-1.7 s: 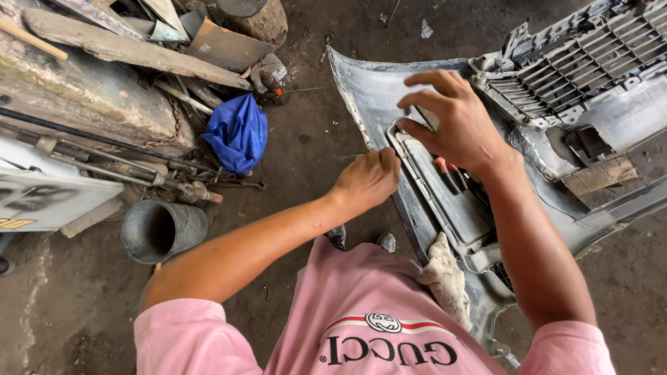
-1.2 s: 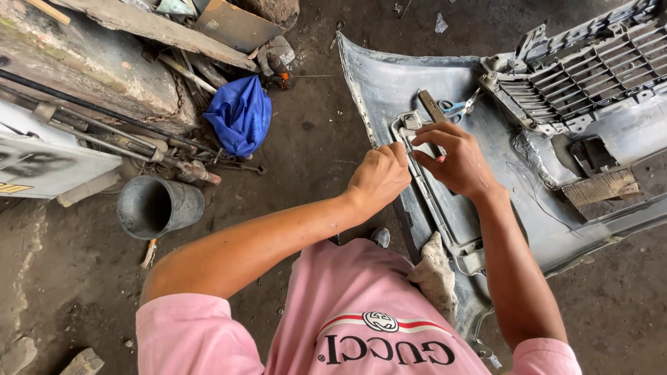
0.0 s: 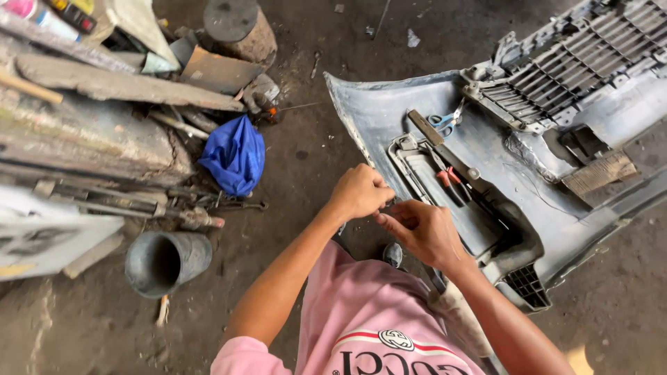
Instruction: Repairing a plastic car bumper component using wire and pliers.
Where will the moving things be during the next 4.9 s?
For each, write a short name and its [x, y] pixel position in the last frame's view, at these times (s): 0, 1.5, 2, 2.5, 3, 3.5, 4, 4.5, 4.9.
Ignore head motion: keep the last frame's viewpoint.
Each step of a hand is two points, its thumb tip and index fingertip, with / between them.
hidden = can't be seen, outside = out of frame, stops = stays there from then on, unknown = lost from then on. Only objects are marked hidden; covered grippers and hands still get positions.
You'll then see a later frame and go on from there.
thin metal wire: [384, 209] [381, 221] [384, 217] [387, 213] [391, 204] [396, 214] [377, 215] [364, 210] [363, 211]
left hand: [390, 190]/[382, 199] [374, 209]/[377, 211] [373, 209]/[370, 207] [369, 217]/[381, 212] [380, 219]/[391, 206] [382, 217]/[387, 219] [366, 212]/[377, 206] [356, 212]/[368, 209] [357, 211]/[365, 208]
right hand: [382, 220]/[395, 215] [378, 230]/[384, 226] [386, 226]/[390, 222] [395, 219]/[394, 204] [396, 211]/[387, 193] [401, 210]/[405, 201] [379, 226]/[390, 208] [363, 214]/[369, 211] [363, 216]/[367, 212]

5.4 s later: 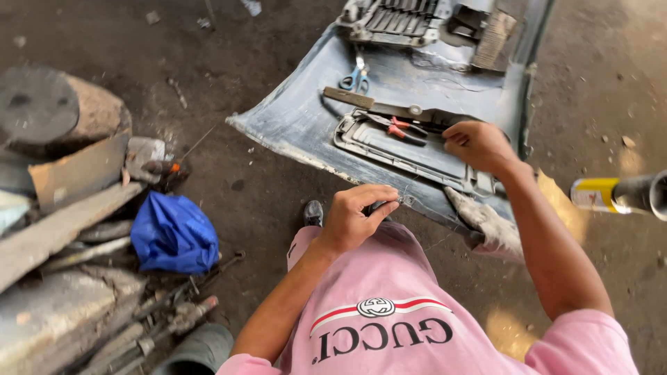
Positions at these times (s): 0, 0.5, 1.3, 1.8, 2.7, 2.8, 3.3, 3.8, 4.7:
orange and black long-nose pliers: [395, 126] [391, 118] [437, 113] [476, 263] [466, 253] [464, 250] [460, 248] [465, 246] [475, 231]
thin metal wire: [404, 199] [420, 185] [428, 187] [417, 197] [409, 198] [408, 199] stops
left hand: [394, 205]/[394, 196] [416, 191]/[415, 179] [418, 182]/[413, 179] [416, 190]/[406, 187] [400, 190]/[396, 189] [403, 190]/[394, 191] stops
right hand: [449, 147]/[447, 137] [402, 133]/[402, 115] [441, 132]/[434, 129] [494, 277]/[478, 282] [486, 272]/[466, 273] [482, 269]/[463, 271] [479, 264]/[451, 263] [480, 254]/[471, 274] [478, 241]/[476, 253]

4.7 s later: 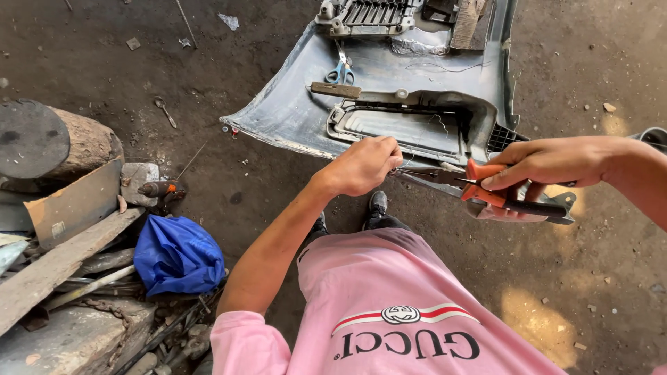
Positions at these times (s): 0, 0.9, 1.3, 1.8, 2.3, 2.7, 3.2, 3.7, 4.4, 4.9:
orange and black long-nose pliers: [471, 180] [474, 179] [475, 179] [468, 171] [465, 168] [466, 164] [492, 181] [478, 180] [478, 175] [473, 174]
right hand: [477, 186]/[477, 200] [481, 179]/[489, 205] [486, 174]/[468, 193] [481, 166]/[465, 187] [485, 164]/[465, 184] [470, 166]/[479, 187] [495, 184]/[490, 203] [489, 179]/[487, 197] [490, 169]/[477, 192] [482, 171]/[478, 190]

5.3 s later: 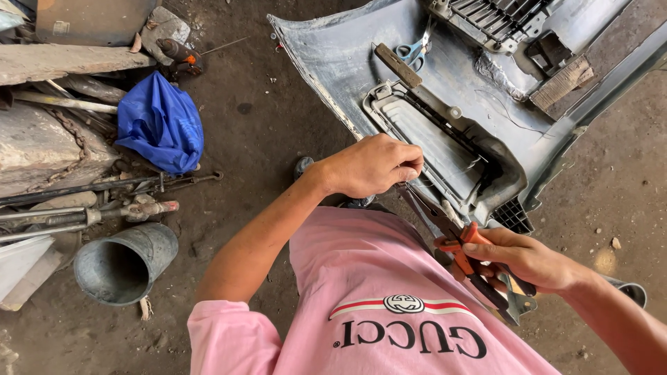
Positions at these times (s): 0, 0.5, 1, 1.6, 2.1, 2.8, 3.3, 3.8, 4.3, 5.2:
orange and black long-nose pliers: [461, 240] [464, 240] [472, 243] [454, 256] [464, 252] [450, 229] [443, 233] [452, 230] [465, 262] [440, 255]
thin metal wire: [401, 184] [405, 185] [415, 186] [400, 193] [401, 197] [377, 195] [380, 195] [382, 193] [388, 196] [401, 201]
left hand: [416, 177]/[410, 171] [417, 177]/[411, 172] [402, 190]/[412, 177] [391, 194]/[401, 185] [391, 198]/[401, 190] [429, 245]/[445, 221] [440, 261]/[450, 258] [440, 257]/[445, 247] [433, 274]/[444, 269] [389, 200]/[400, 196]
right hand: [469, 246]/[449, 250] [468, 246]/[445, 251] [465, 265]/[473, 274] [449, 264]/[468, 275] [475, 279]/[489, 235] [480, 240]/[484, 209] [475, 228]/[490, 223] [481, 228]/[495, 236] [522, 295]/[556, 287] [481, 310]/[501, 333]

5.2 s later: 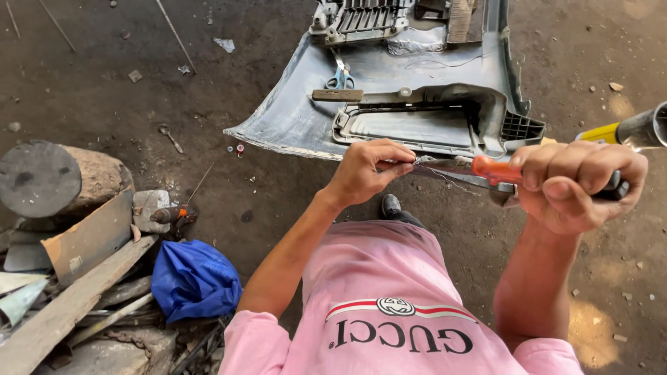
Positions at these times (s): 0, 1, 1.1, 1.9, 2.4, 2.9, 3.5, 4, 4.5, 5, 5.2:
orange and black long-nose pliers: [485, 169] [489, 174] [487, 172] [481, 166] [483, 160] [479, 157] [505, 177] [512, 204] [496, 218] [464, 227] [452, 232]
thin metal wire: [419, 162] hidden hidden [404, 160] [410, 167] [408, 171] [414, 164] stops
left hand: [410, 170]/[415, 160] [499, 185]/[508, 169] [498, 181]/[511, 161] [403, 176]/[407, 149] [406, 175]/[405, 161] [412, 178]/[411, 166] [410, 180]/[412, 166] [387, 175]/[395, 163] [387, 183]/[392, 172] [441, 261]/[442, 227] [429, 250]/[425, 241]
right hand: [557, 175]/[592, 179] [538, 214]/[554, 193] [526, 205]/[543, 187] [536, 155]/[596, 163] [540, 155]/[604, 144] [537, 161]/[588, 145] [563, 157]/[644, 131] [565, 186]/[625, 178] [547, 204]/[595, 204] [526, 209]/[565, 218] [490, 231]/[503, 207]

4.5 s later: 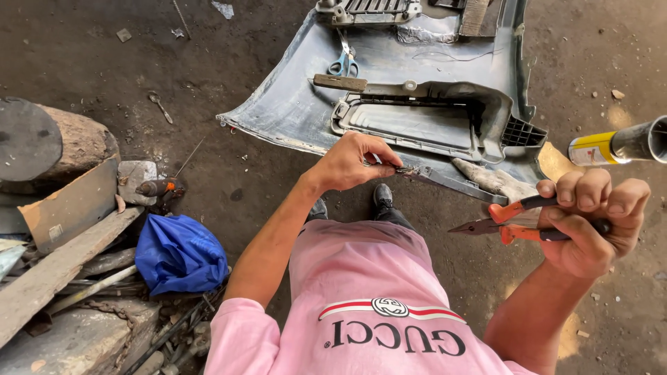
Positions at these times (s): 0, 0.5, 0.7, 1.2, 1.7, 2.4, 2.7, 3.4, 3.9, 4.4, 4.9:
orange and black long-nose pliers: [500, 223] [468, 229] [455, 233] [475, 255] [553, 179] [481, 186] [496, 190] [496, 176] [488, 168] [465, 122] [443, 103]
left hand: [392, 176]/[398, 165] [440, 262]/[444, 226] [428, 249]/[424, 238] [457, 246]/[444, 234] [493, 154]/[463, 124] [467, 143]/[457, 137] [459, 153]/[456, 126] [434, 139]/[443, 137] [444, 143]/[445, 136] [452, 137]/[453, 123] [399, 85]/[406, 91]
right hand: [555, 213]/[606, 219] [535, 218]/[575, 231] [494, 236]/[513, 214] [480, 254]/[467, 235] [556, 204]/[526, 166] [497, 207]/[462, 188] [509, 205]/[473, 184] [509, 191]/[469, 174] [490, 181]/[462, 166] [470, 146]/[450, 126] [430, 98]/[427, 112]

